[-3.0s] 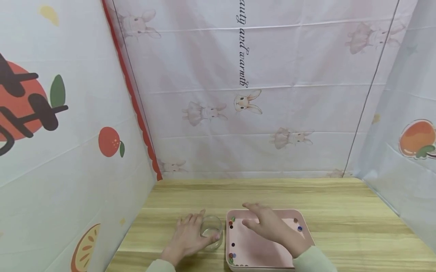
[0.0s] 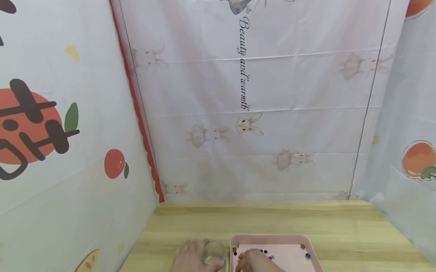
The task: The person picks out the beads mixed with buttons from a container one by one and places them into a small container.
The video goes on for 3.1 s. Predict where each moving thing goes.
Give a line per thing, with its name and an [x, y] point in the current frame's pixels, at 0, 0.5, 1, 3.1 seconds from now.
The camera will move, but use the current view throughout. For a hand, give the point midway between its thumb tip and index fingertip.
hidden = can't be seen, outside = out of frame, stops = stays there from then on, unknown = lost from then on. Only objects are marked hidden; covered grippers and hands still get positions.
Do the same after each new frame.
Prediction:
brown bead: hidden [231, 240] [221, 239] [210, 257]
right hand: outside [227, 241] [216, 240] unknown

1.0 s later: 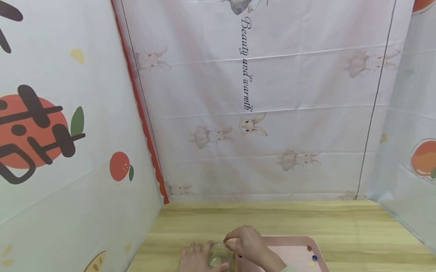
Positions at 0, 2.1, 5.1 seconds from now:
brown bead: [225, 241] [215, 259] [215, 259]

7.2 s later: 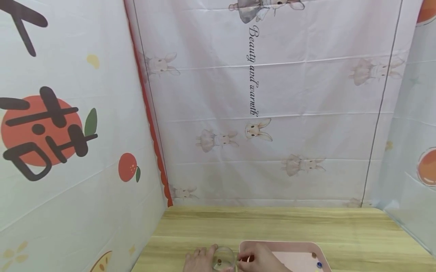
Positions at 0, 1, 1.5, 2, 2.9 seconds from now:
green bead: [238, 261] [234, 257] [231, 254] [230, 255] [223, 261]
right hand: [234, 263] [229, 261] [226, 257] [226, 257] [235, 251]

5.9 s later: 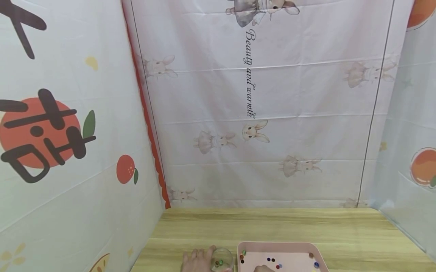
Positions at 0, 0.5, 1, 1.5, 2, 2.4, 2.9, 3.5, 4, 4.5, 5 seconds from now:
yellow-green bead: hidden hidden hidden [242, 269] [238, 262] [235, 258] [232, 256] [229, 253] [227, 254] [228, 255] [225, 264]

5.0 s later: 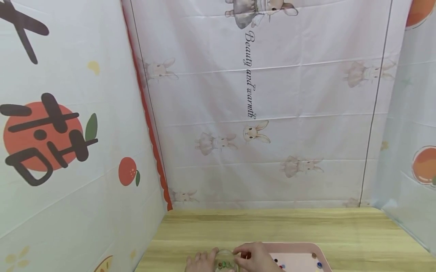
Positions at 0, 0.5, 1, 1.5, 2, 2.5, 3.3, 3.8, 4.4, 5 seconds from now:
red-orange bead: [244, 257] [244, 257] [244, 257] [244, 257] [244, 257] [244, 257] [245, 257] [247, 248] [241, 244] [234, 246]
right hand: [231, 256] [240, 250] [241, 251] [238, 255] [238, 257] [239, 258] [240, 259] [242, 249] [236, 245] [230, 247]

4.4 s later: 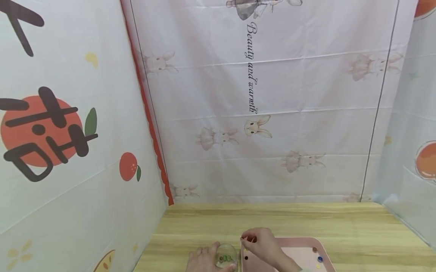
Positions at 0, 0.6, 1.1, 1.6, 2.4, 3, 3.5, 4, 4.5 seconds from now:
red-orange bead: [242, 239] [235, 241] [229, 244] [227, 246] [227, 248] hidden hidden hidden hidden
right hand: [237, 241] [231, 242] [225, 246] [222, 249] [223, 250] [240, 237] [244, 241] [245, 243] [245, 245]

